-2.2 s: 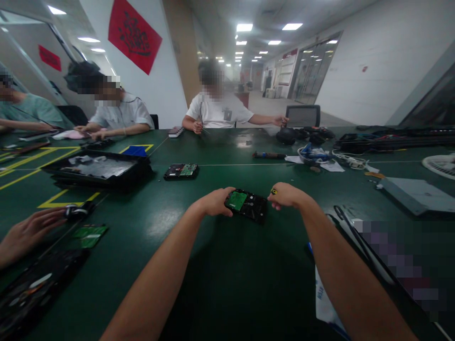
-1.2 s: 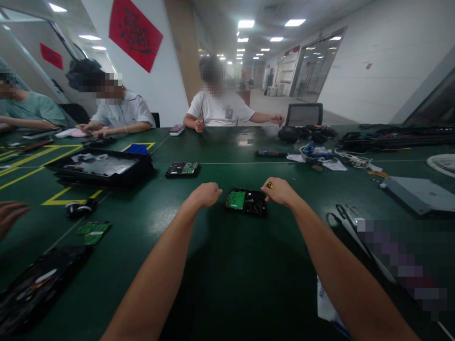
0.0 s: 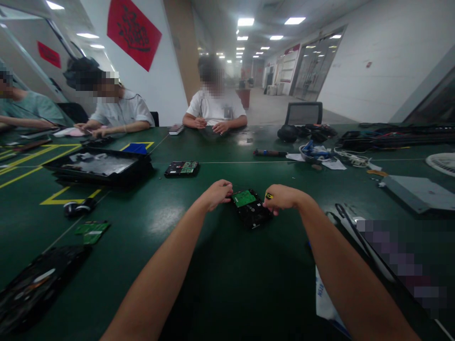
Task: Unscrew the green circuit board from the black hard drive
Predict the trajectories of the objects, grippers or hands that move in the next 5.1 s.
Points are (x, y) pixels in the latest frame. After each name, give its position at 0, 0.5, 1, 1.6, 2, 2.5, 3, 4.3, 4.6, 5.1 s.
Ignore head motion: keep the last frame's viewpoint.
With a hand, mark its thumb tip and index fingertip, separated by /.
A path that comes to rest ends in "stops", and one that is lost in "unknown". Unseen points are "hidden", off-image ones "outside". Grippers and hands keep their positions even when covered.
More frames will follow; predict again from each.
yellow and black screwdriver: (269, 196) (269, 190) (269, 187) (267, 187) (264, 190) (258, 192) (258, 192) (254, 194) stops
left hand: (232, 185)/(233, 185) (228, 192)/(228, 188) (239, 199)/(239, 187) (237, 197)/(241, 190) (242, 206)/(243, 192) (242, 206)/(244, 194) (242, 206)/(242, 189) (241, 205)/(243, 195) (235, 198)/(242, 194) (239, 197)/(242, 193)
right hand: (264, 204)/(269, 209) (267, 198)/(267, 200) (263, 195)/(262, 195) (263, 195)/(261, 194) (259, 194)/(257, 194) (253, 197)/(252, 196) (252, 196)/(251, 196) (249, 199)/(248, 199) stops

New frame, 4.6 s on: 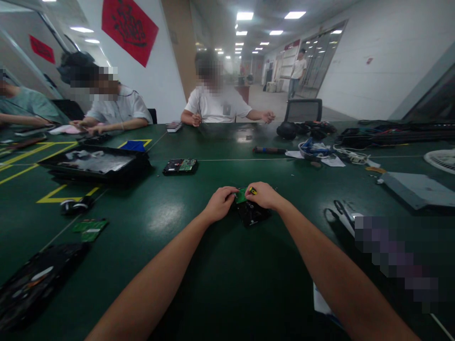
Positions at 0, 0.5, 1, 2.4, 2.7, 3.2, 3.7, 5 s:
yellow and black screwdriver: (254, 191) (253, 192) (252, 192) (253, 191) (253, 191) (269, 162) (253, 174) (252, 175)
right hand: (248, 196)/(247, 196) (248, 196)/(247, 196) (247, 197)/(246, 197) (246, 195)/(246, 196) (247, 195)/(246, 196) (262, 167)/(261, 155) (249, 176)/(247, 166) (249, 178)/(247, 168)

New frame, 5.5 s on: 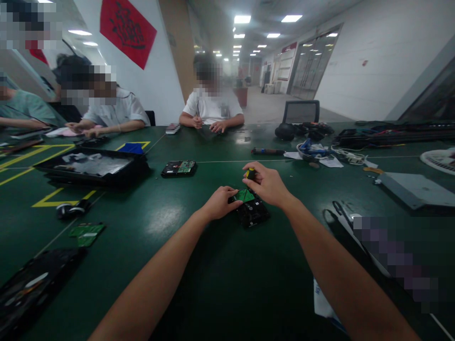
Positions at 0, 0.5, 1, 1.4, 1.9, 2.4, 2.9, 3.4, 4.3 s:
right hand: (246, 181)/(244, 171) (246, 181)/(244, 170) (246, 180)/(244, 169) (246, 180)/(245, 169) (247, 180)/(246, 168) (244, 180)/(244, 167) (244, 173)/(242, 165) (246, 170)/(243, 166) (250, 174)/(246, 169)

